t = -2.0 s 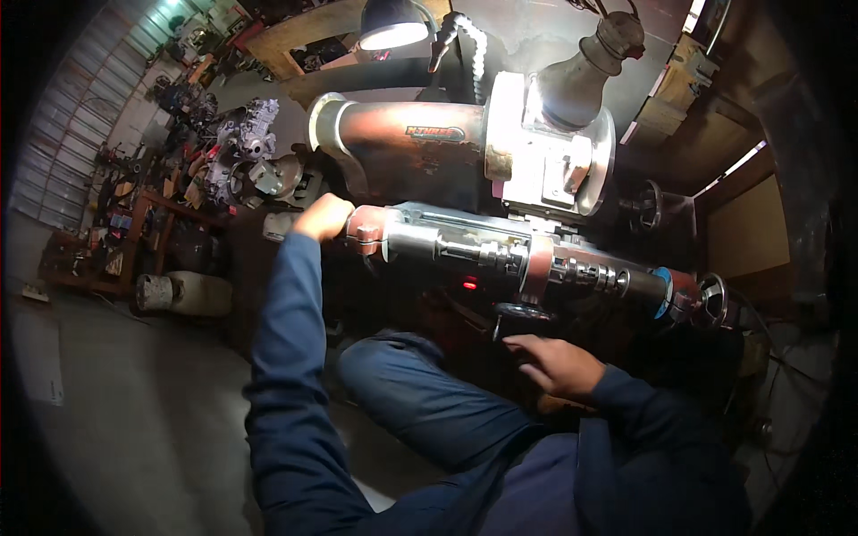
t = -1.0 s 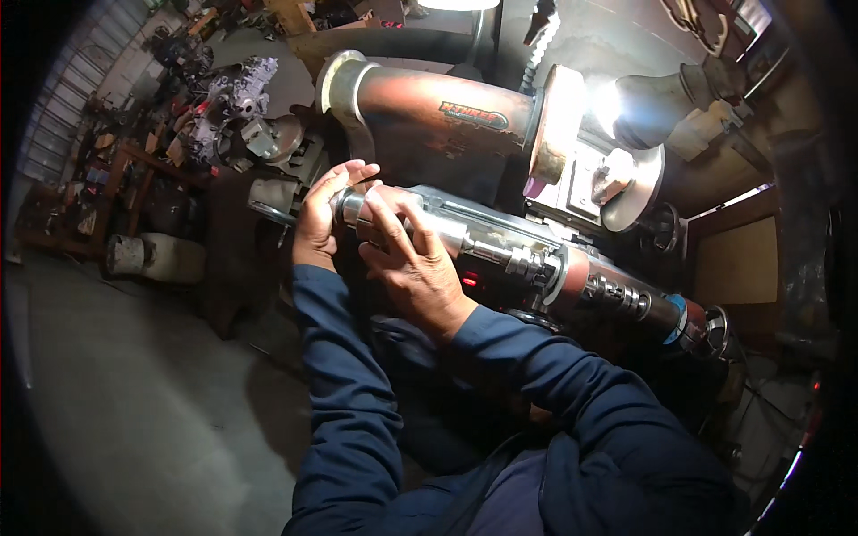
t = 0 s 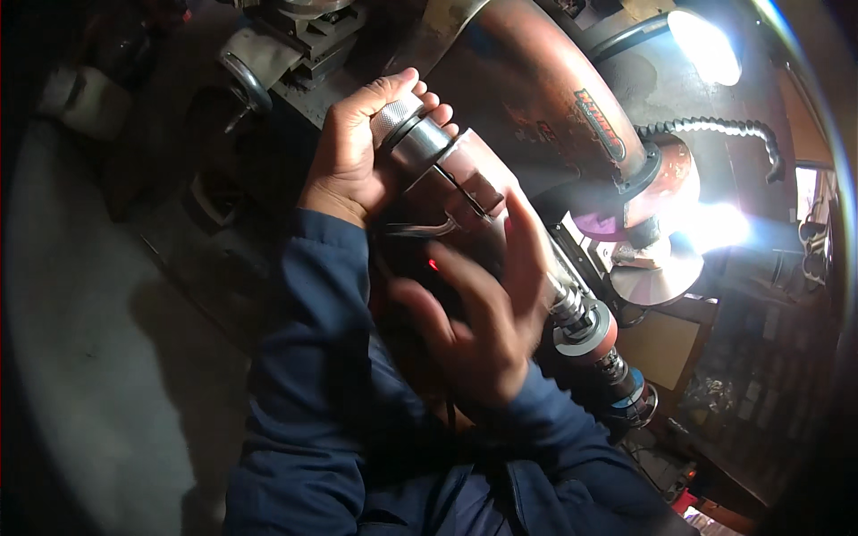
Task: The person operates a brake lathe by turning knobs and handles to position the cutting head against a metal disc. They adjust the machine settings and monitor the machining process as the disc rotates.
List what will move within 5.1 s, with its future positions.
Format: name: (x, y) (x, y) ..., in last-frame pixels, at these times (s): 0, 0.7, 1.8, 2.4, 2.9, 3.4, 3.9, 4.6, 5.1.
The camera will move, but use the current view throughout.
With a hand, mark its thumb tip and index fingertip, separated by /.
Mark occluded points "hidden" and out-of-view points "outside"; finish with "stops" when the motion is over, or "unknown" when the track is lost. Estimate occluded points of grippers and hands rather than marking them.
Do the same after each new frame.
short steel camshaft: (568, 303) (568, 303) (568, 303) (568, 303) (568, 303) (568, 303) (568, 303) (568, 303) (545, 280)
knurled steel tailstock knob: (398, 122) (418, 127) (370, 117) (369, 111) (370, 110) (363, 112) (359, 113) (375, 119) (379, 118)
left hand: (411, 71)/(426, 87) (424, 87)/(433, 97) (392, 76)/(393, 86) (388, 71)/(392, 82) (387, 74)/(391, 81) (385, 73)/(389, 81) (383, 74)/(388, 80) (400, 93)/(394, 105) (367, 85)/(396, 76)
right hand: (436, 286)/(456, 270) (572, 320)/(598, 287) (684, 362)/(698, 339) (639, 397)/(637, 390) (633, 392)/(627, 388) (631, 410)/(627, 408) (635, 405)/(630, 400) (624, 360)/(645, 324) (540, 304)/(561, 278)

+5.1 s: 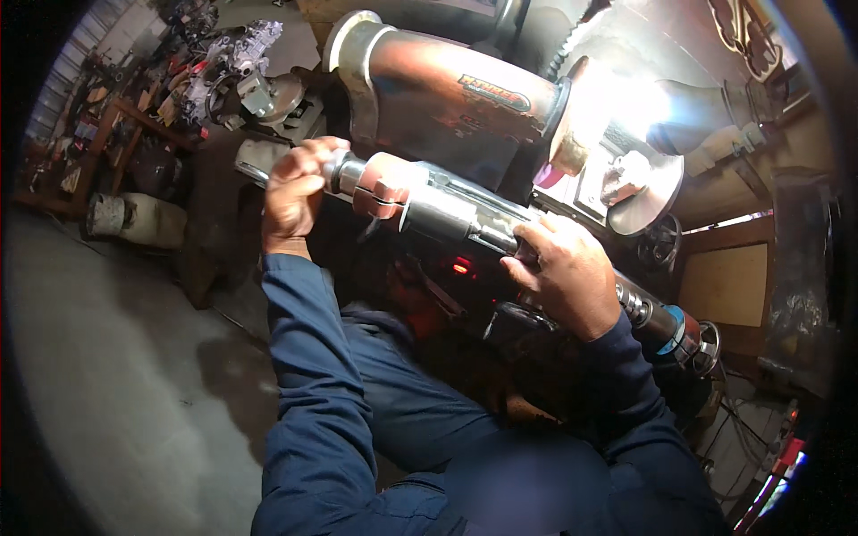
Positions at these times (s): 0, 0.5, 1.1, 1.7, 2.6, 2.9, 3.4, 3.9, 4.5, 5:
short steel camshaft: (509, 241) (511, 240) (504, 234) (473, 213) (592, 392) (633, 410) (614, 345) (553, 198) (600, 212) (596, 211)
small blue-handled tool: hidden hidden hidden hidden hidden hidden (695, 425) (771, 361) (649, 203) (633, 212)
knurled steel tailstock knob: (337, 172) (342, 173) (336, 167) (306, 168) hidden hidden hidden (339, 167) stops
left hand: (315, 156)/(332, 142) (315, 146)/(334, 151) (285, 134)/(298, 133) (278, 147)/(285, 139) (616, 338)/(617, 375) (656, 372)/(648, 398) (632, 324)/(639, 306) (563, 162)/(567, 158) (611, 223)/(609, 201) (602, 221)/(599, 205)
right hand: (513, 263)/(525, 234) (514, 261)/(528, 236) (502, 249)/(515, 239) (484, 236)/(488, 230) (683, 405)/(690, 396) (663, 411)/(668, 411) (696, 425)/(699, 421) (773, 368)/(773, 343) (645, 218)/(636, 195) (628, 224)/(626, 202)

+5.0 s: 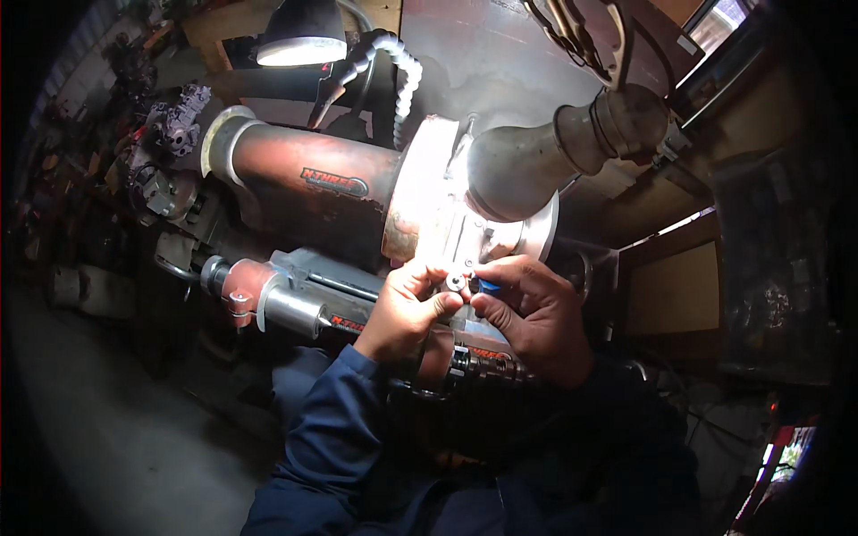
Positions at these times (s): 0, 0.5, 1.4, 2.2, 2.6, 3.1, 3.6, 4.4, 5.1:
small blue-handled tool: (487, 285) (482, 281) (486, 275) (478, 283) (478, 297) (512, 270) (486, 276) (479, 284) (478, 289)
left hand: (460, 296)/(458, 278) (464, 292)/(463, 272) (459, 284)/(464, 269) (464, 296)/(462, 277) (466, 302)/(468, 286) (450, 274)/(462, 270) (440, 270)/(462, 268) (465, 292)/(465, 273) (467, 296)/(469, 279)
right hand: (480, 301)/(478, 276) (473, 303)/(477, 282) (478, 293)/(481, 273) (475, 300)/(482, 282) (474, 312)/(473, 296) (505, 285)/(508, 256) (482, 291)/(480, 270) (477, 298)/(476, 278) (483, 294)/(477, 282)

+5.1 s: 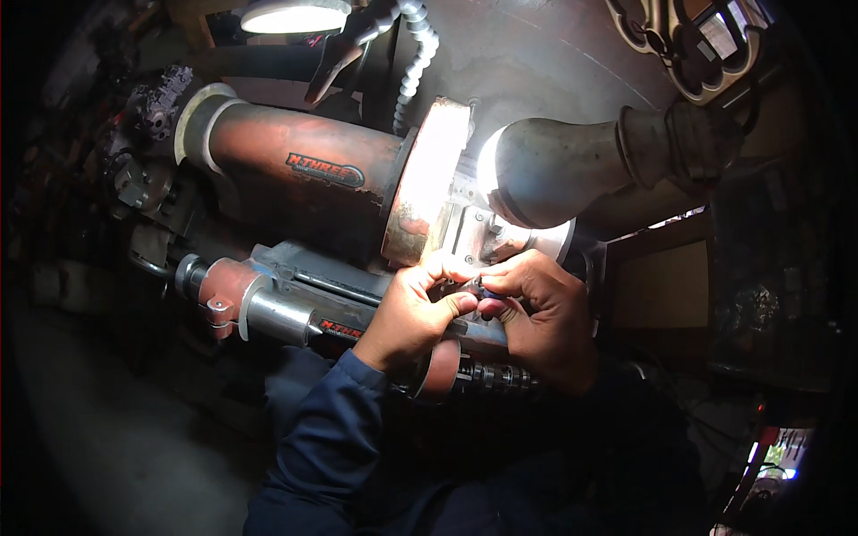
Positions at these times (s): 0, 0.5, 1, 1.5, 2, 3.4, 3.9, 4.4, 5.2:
small blue-handled tool: (489, 293) (488, 295) (493, 295) (492, 296) (492, 305) (511, 295) (505, 283) (501, 275) (491, 286)
left hand: (474, 299)/(477, 280) (476, 301)/(480, 285) (477, 303)/(482, 289) (477, 304)/(483, 292) (477, 302)/(486, 294) (458, 275)/(482, 285) (447, 271)/(483, 288) (444, 268)/(478, 288) (459, 284)/(470, 281)
right hand: (494, 298)/(490, 287) (485, 309)/(491, 292) (490, 310)/(491, 292) (494, 306)/(492, 292) (497, 312)/(497, 297) (486, 305)/(488, 268) (494, 293)/(503, 268) (504, 299)/(505, 271) (486, 301)/(496, 276)

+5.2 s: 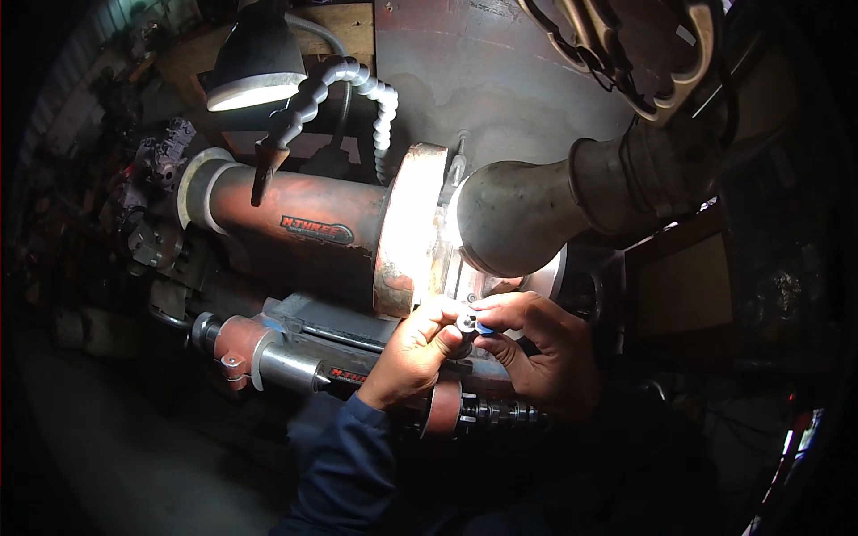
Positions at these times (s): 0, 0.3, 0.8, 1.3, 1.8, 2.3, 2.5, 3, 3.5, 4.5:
left hand: (456, 326)/(470, 321) (466, 330)/(470, 320) (467, 333)/(478, 327) (469, 337)/(478, 328) (469, 337)/(478, 331) (443, 326)/(467, 324) (443, 329)/(466, 322) (436, 321)/(465, 317) (445, 326)/(459, 309) (473, 347)/(469, 329)
right hand: (481, 342)/(488, 318) (479, 346)/(485, 323) (489, 345)/(486, 337) (489, 347)/(484, 337) (486, 353)/(487, 339) (489, 350)/(488, 325) (484, 349)/(487, 324) (482, 346)/(486, 324) (479, 348)/(487, 325) (480, 355)/(481, 342)

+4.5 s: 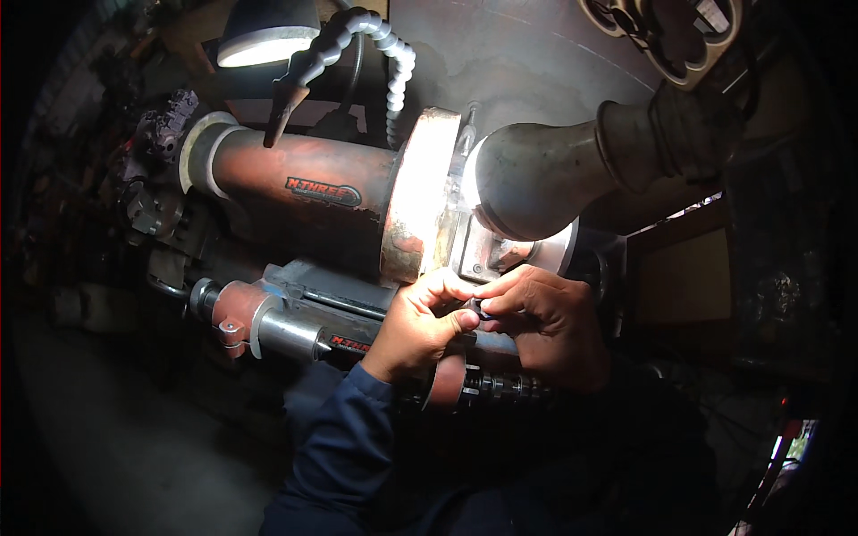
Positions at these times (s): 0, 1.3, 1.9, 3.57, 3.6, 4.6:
left hand: (478, 318)/(475, 299) (472, 316)/(480, 304) (472, 315)/(484, 310) (465, 312)/(475, 293) (464, 311)/(475, 293) (455, 305)/(482, 301)
right hand: (486, 325)/(488, 312) (494, 329)/(490, 318) (492, 345)/(497, 326) (492, 317)/(509, 302) (493, 316)/(509, 302) (486, 313)/(496, 301)

